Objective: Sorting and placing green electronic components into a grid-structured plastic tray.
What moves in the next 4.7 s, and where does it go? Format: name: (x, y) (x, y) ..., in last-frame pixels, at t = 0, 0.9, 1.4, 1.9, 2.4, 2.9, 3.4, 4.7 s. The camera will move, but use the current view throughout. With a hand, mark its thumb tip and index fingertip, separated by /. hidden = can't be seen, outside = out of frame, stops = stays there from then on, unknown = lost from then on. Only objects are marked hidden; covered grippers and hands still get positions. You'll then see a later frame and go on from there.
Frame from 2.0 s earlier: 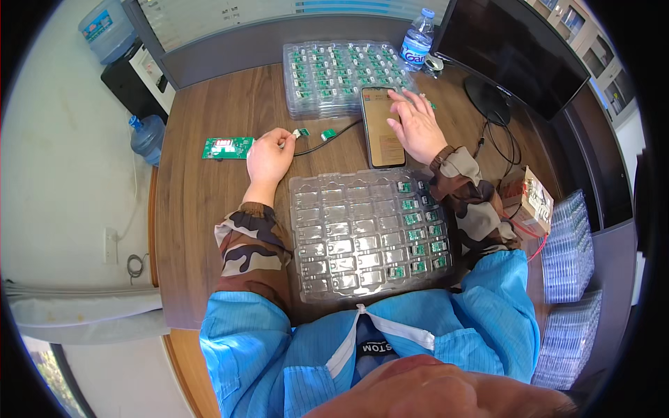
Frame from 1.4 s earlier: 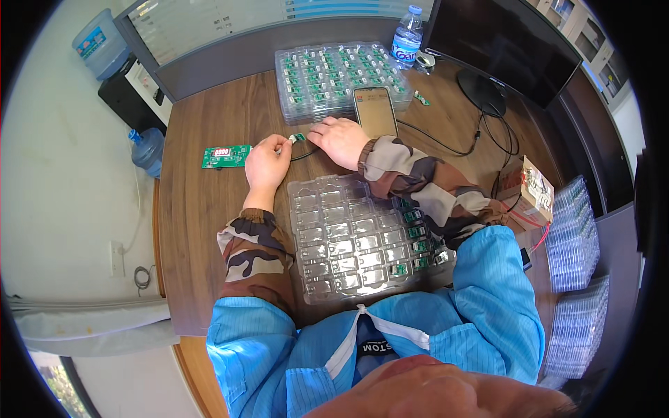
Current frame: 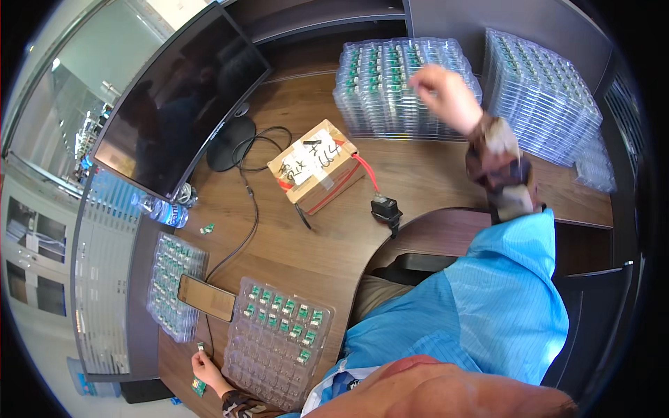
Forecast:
left hand: (200, 351)/(202, 354) (199, 352)/(198, 353) (191, 351)/(186, 351) (255, 338)/(248, 335) (249, 337)/(238, 329) (330, 341)/(325, 339) (320, 356)/(314, 352) (195, 416)/(179, 366)
right hand: (420, 89)/(413, 85) (368, 65)/(361, 60) (170, 205)/(168, 217) (142, 340)/(144, 346) (148, 376)/(158, 378) (169, 356)/(167, 347) (125, 269)/(128, 288) (211, 353)/(190, 329)

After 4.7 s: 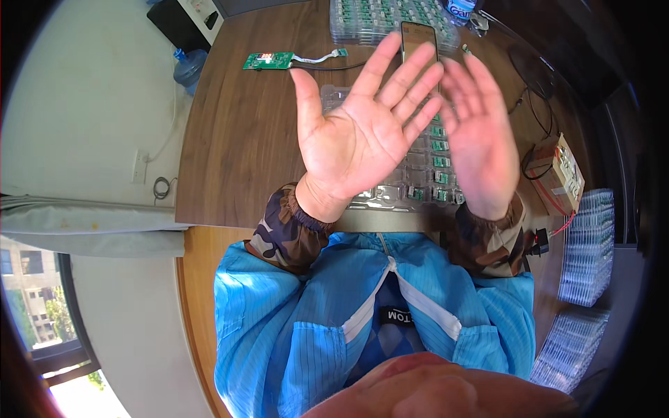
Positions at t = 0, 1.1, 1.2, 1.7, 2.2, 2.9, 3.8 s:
left hand: (289, 63)/(395, 35) (442, 210)/(462, 152) (440, 213)/(457, 164) (427, 272)/(422, 271) (438, 294)/(460, 246) (331, 68)/(325, 55) (330, 65)/(326, 63)
right hand: (488, 106)/(463, 60) (477, 165)/(498, 124) (459, 191)/(482, 131) (423, 242)/(388, 214) (398, 224)/(369, 218) (549, 234)/(554, 225) (537, 248)/(540, 237)

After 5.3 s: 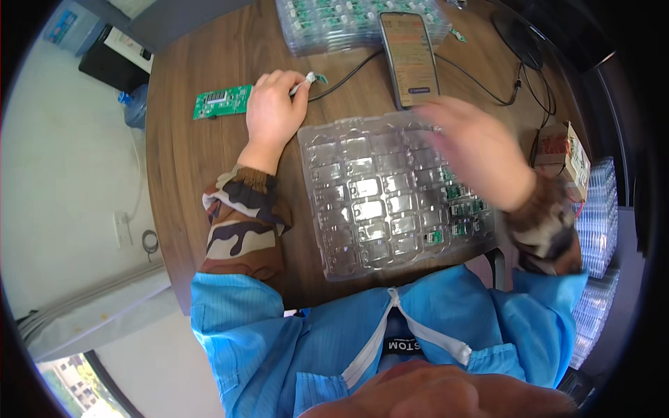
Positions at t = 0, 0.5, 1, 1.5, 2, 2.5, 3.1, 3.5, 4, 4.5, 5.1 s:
small green circuit module: (320, 78) (328, 71) (336, 65) (352, 101) stops
small green circuit module: (434, 237) (434, 237) (434, 237) (434, 237) (430, 237) (435, 237) (352, 79) (322, 62) (321, 64) (313, 69) (311, 72)
white ribbon cable with connector: (310, 78) (292, 96) (312, 85) (304, 78) (307, 77) (309, 80) (310, 74) (308, 71) (310, 71) (305, 74) (302, 76)
right hand: (435, 132)/(429, 113) (317, 88)/(319, 89) (345, 63)/(344, 62) (407, 139)/(407, 141) (445, 234)/(437, 231) (447, 236)/(441, 231) (351, 71)/(338, 75) (323, 67)/(317, 61) (324, 67)/(322, 62) (320, 69)/(315, 63) (538, 232)/(541, 221)

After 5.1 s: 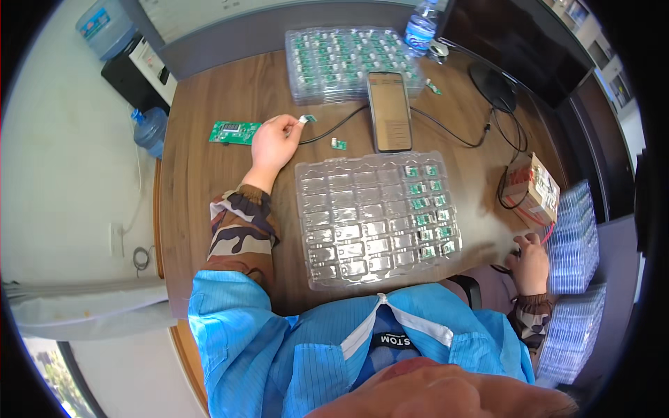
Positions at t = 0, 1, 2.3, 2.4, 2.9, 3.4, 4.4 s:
right hand: (512, 256)/(514, 245) (520, 252)/(521, 244) (522, 252)/(526, 241) (517, 232)/(525, 220) (401, 107)/(408, 80) (407, 102)/(412, 76) (330, 143)/(327, 130)

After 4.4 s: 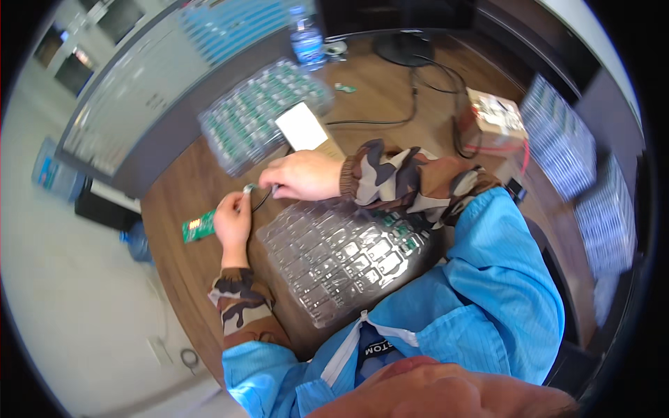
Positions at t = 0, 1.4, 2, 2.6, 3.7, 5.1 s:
small green circuit module: (252, 186) (231, 188) (232, 188) (235, 188) (253, 181) (254, 184)
white ribbon cable with connector: (247, 190) (228, 192) (229, 193) (232, 192) (249, 186) (248, 189)
left hand: (247, 194)/(243, 198) (228, 194)/(225, 198) (228, 195)/(226, 199) (231, 194)/(228, 199) (248, 191)/(246, 193) (248, 193)/(244, 196)
right hand: (276, 197)/(268, 186) (570, 139)/(573, 141) (574, 135)/(574, 134) (578, 131)/(579, 130) (405, 139)/(403, 139) (401, 154)/(400, 152)

